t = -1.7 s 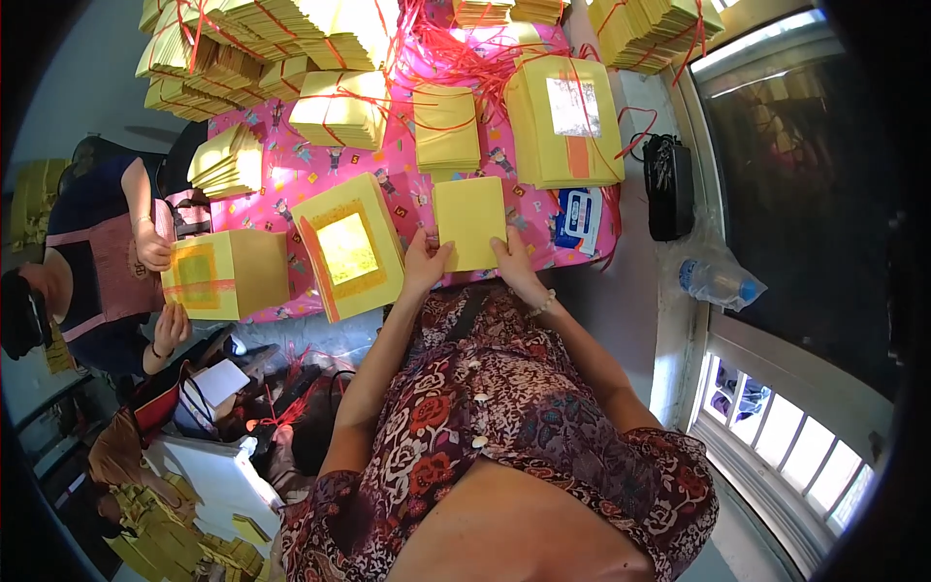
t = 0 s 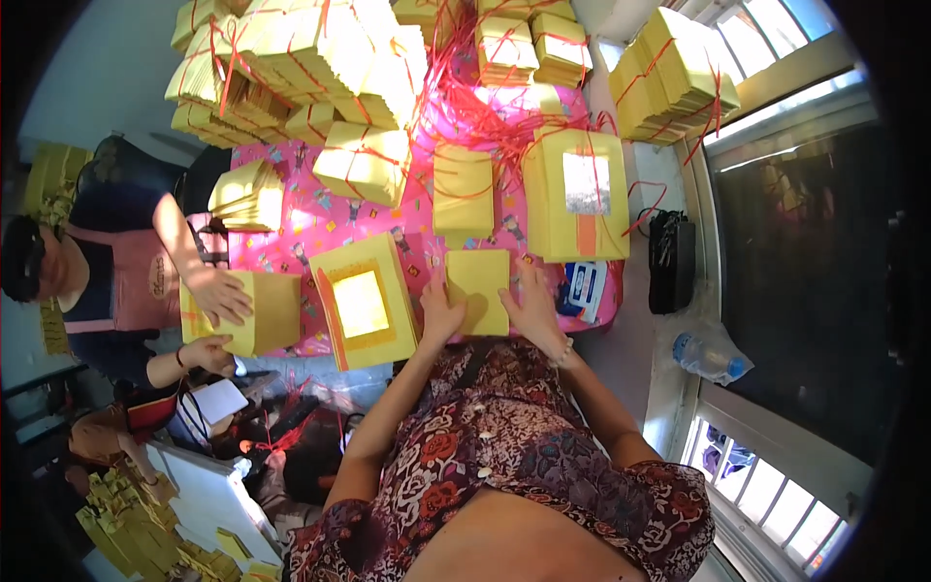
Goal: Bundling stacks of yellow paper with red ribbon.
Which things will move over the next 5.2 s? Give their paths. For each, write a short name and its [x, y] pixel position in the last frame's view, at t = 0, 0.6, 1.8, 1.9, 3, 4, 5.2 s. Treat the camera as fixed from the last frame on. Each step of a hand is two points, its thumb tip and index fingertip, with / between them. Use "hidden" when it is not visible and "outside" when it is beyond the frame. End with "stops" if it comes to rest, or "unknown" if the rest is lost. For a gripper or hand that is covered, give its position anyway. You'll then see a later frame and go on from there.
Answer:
thick bundle of yellow paper: [505, 51] [505, 51] [497, 50] [506, 45] [493, 189] [475, 169] [479, 174]
red ribbon: [506, 41] [506, 41] [498, 33] [507, 27] [493, 183] [482, 168] [452, 169]
left hand: [459, 298]/[436, 269] [486, 309]/[489, 282] [471, 281]/[470, 257] [469, 275]/[467, 252] [428, 96]/[443, 98] [473, 211]/[447, 183] [425, 164]/[430, 163]
right hand: [503, 287]/[516, 267] [533, 81]/[536, 76] [519, 28]/[521, 20] [521, 23]/[524, 16] [504, 185]/[500, 172] [483, 181]/[484, 189] [501, 187]/[502, 174]

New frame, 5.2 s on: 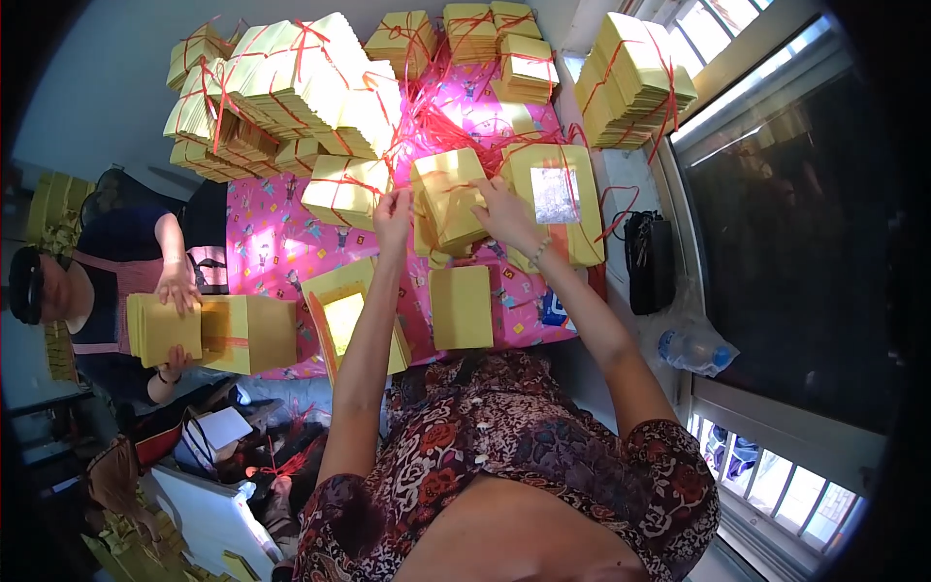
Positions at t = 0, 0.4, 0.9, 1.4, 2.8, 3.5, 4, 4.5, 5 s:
thick bundle of yellow paper: [452, 196] [458, 199] [458, 196] [458, 196] [467, 189] [481, 191] [475, 195] [470, 193] [466, 196]
red ribbon: [429, 194] [411, 186] [431, 150] [402, 167] [365, 160] [445, 81] [505, 84] [557, 91] [452, 192]
left hand: [405, 191]/[410, 190] [375, 180]/[384, 180] [354, 180]/[358, 182] [404, 165]/[408, 173] [460, 208]/[423, 192] [465, 204]/[439, 203] [462, 206]/[454, 217] [454, 204]/[453, 211] [455, 205]/[458, 208]
right hand: [476, 208]/[476, 195] [455, 186]/[461, 178] [504, 135]/[501, 143] [423, 197]/[421, 186] [343, 146]/[348, 150] unknown

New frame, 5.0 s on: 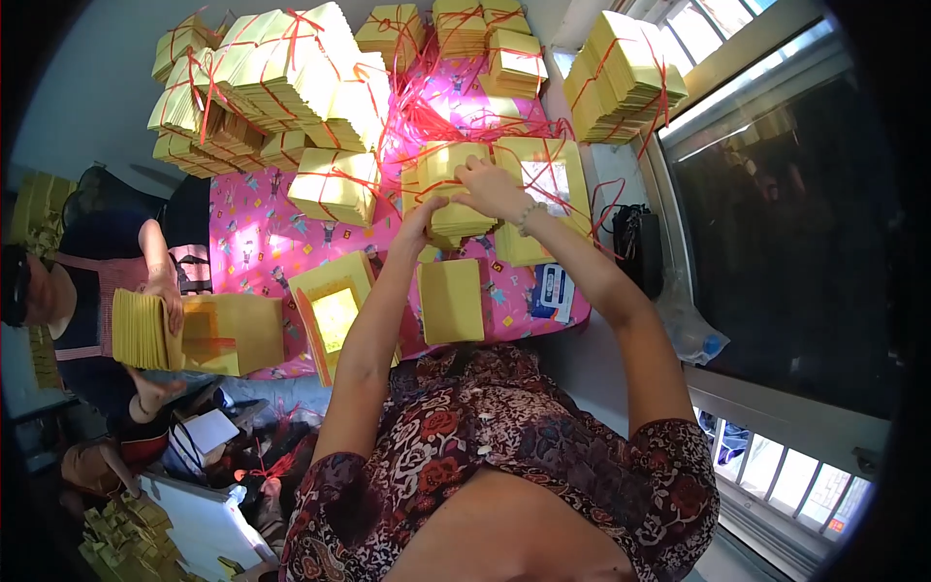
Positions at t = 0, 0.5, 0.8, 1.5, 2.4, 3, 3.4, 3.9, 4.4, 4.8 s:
red ribbon: [441, 185] [490, 140] hidden hidden hidden hidden hidden [421, 152] [404, 115] [382, 16]
left hand: [443, 198]/[446, 202] [447, 201]/[448, 203] [445, 198]/[449, 202] [426, 203]/[431, 204] [322, 324]/[299, 316] [328, 323]/[327, 327] [311, 327]/[283, 312] [363, 341]/[343, 319] [461, 252]/[459, 214] [455, 229]/[445, 194]
right hand: [458, 195]/[467, 179] [565, 121]/[576, 110] [460, 232]/[469, 196] [451, 238]/[444, 196] [394, 311]/[410, 284] [373, 327]/[391, 306] [423, 297]/[422, 287] [447, 164]/[448, 153] [406, 103]/[415, 104] outside

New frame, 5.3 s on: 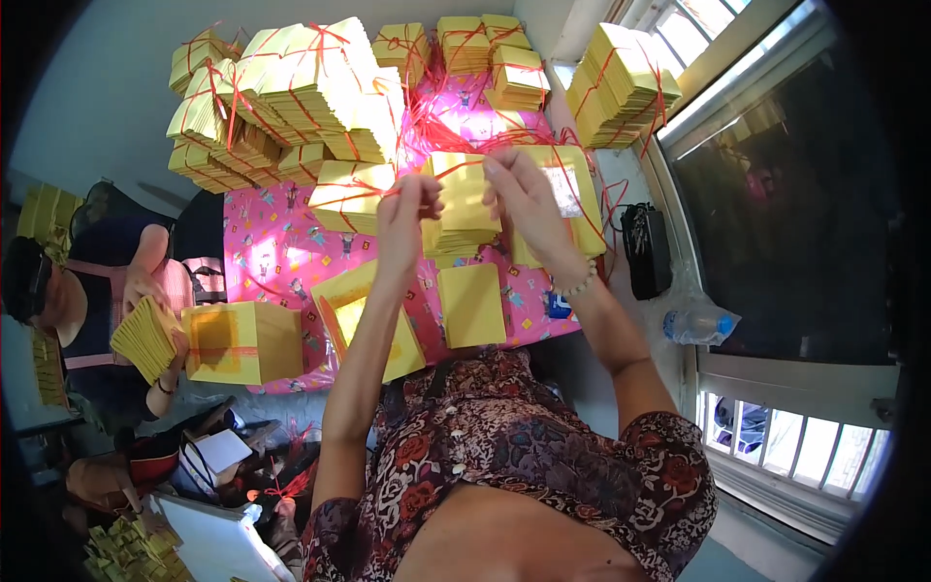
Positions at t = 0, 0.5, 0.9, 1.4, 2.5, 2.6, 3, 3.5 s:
red ribbon: [458, 166] [443, 210] [414, 286] [402, 294] [380, 306] [370, 312] stops
left hand: [416, 180]/[440, 188] [305, 255]/[328, 268] [326, 324]/[341, 326] [324, 341]/[332, 336] [353, 344]/[330, 347] [345, 349]/[328, 342] [371, 338]/[365, 326] [467, 317]/[449, 297]
right hand: [482, 174]/[476, 162] [618, 151]/[606, 153] [502, 221]/[494, 231] [453, 240]/[462, 251] [411, 341]/[404, 322] [401, 342]/[394, 326] [484, 296]/[504, 271] [473, 305]/[478, 290]

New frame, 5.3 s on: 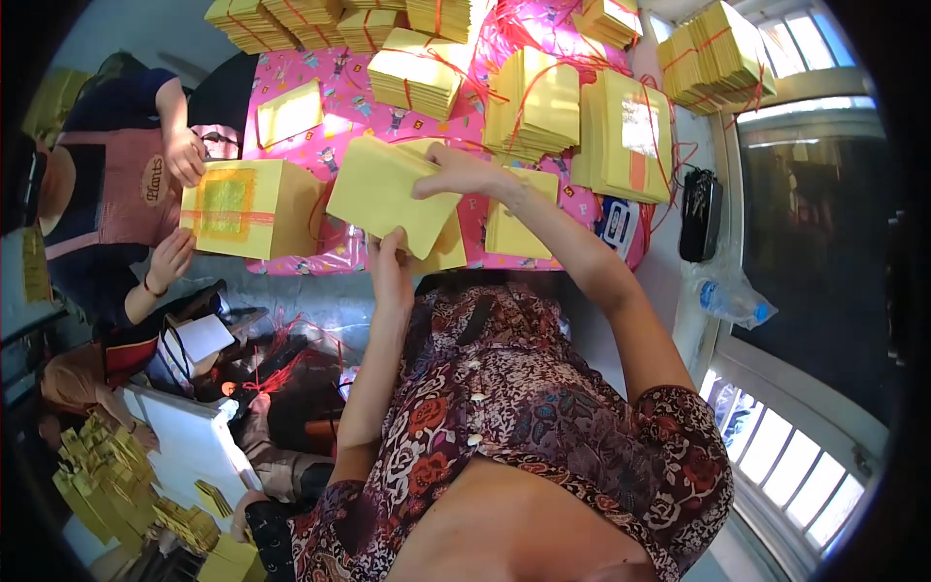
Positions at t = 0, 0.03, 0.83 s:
small stack of plain yellow paper: [393, 194] [396, 191] [536, 217]
left hand: [398, 231]/[387, 217] [402, 230]/[384, 215] [527, 239]/[500, 206]
right hand: [417, 193]/[430, 169] [425, 194]/[436, 170] [555, 247]/[544, 238]

